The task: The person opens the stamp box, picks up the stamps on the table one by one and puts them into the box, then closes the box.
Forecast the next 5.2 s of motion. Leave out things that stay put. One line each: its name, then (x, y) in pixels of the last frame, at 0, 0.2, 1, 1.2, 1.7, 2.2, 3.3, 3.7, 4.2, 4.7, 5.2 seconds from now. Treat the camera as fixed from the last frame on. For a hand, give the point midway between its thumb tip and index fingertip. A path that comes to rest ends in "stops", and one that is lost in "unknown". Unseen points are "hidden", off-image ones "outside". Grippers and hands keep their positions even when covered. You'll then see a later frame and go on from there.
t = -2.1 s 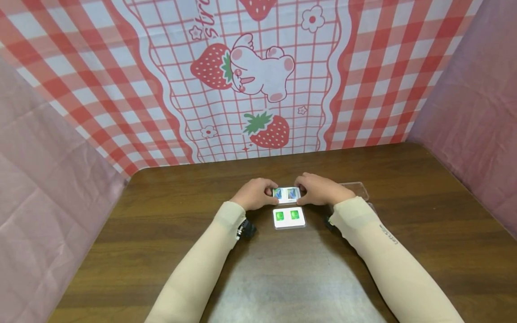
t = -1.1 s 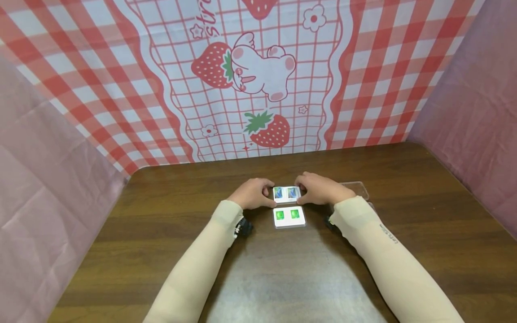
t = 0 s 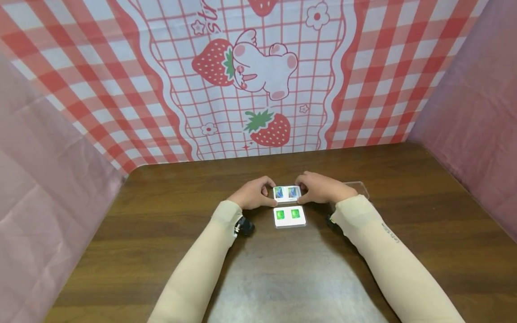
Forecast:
clear plastic lid: (354, 189) (354, 189) (354, 189) (354, 189) (350, 188) (348, 187) (342, 184) (317, 172) (302, 164) (299, 167) (298, 169)
right hand: (300, 193) (302, 191) (361, 186) (361, 189) (358, 190) (357, 191) (353, 191) (327, 176) (312, 169) (310, 172) (309, 174)

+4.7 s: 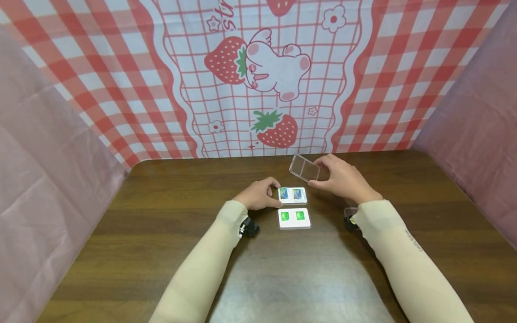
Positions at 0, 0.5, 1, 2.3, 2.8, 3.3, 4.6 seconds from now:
blue picture stamp: (284, 194) (284, 194) (284, 194) (284, 194) (284, 194) (284, 194) (280, 176)
white stamp box with blue stamps: (292, 195) (292, 195) (292, 195) (292, 195) (292, 195) (292, 195) (288, 177)
clear plastic lid: (305, 169) (304, 171) (300, 176) (294, 193) (293, 193) (293, 193) (288, 176)
left hand: (286, 195) (286, 195) (286, 195) (286, 195) (287, 194) (287, 195) (284, 178)
right hand: (316, 174) (316, 176) (312, 181) (306, 195) (305, 194) (308, 191) (317, 185)

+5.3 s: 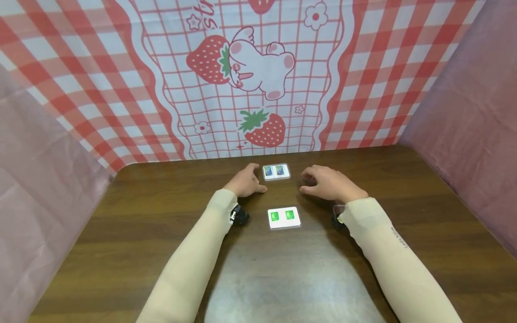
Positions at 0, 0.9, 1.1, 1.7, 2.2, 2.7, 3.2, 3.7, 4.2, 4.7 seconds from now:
white stamp box with green stamps: (284, 217) (285, 216) (285, 215) (285, 205) stops
clear plastic lid: (339, 211) (339, 211) (339, 211) (339, 211) (339, 211) (339, 211) (339, 211) (346, 219) (345, 218) (341, 215)
left hand: (267, 176) (275, 217) (276, 216) (278, 207) (277, 204) stops
right hand: (306, 183) (306, 183) (306, 184) (306, 185) (314, 180) (351, 195) (361, 214) (364, 218) (362, 216) (361, 213)

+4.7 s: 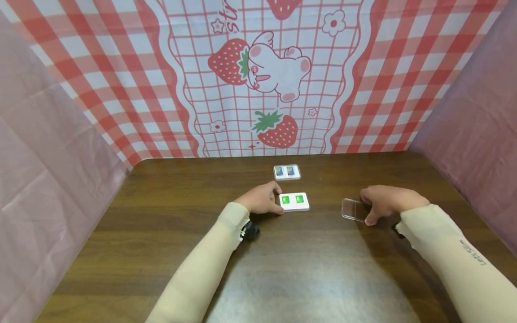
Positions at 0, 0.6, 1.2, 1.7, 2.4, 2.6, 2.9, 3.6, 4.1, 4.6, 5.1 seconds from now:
clear plastic lid: (358, 211) (355, 208) (317, 178) (308, 167) (310, 172) (310, 174) (309, 179) (302, 194) (299, 197) stops
right hand: (371, 215) (369, 212) (328, 187) (314, 177) (313, 181) (312, 183) (311, 187) (307, 197) stops

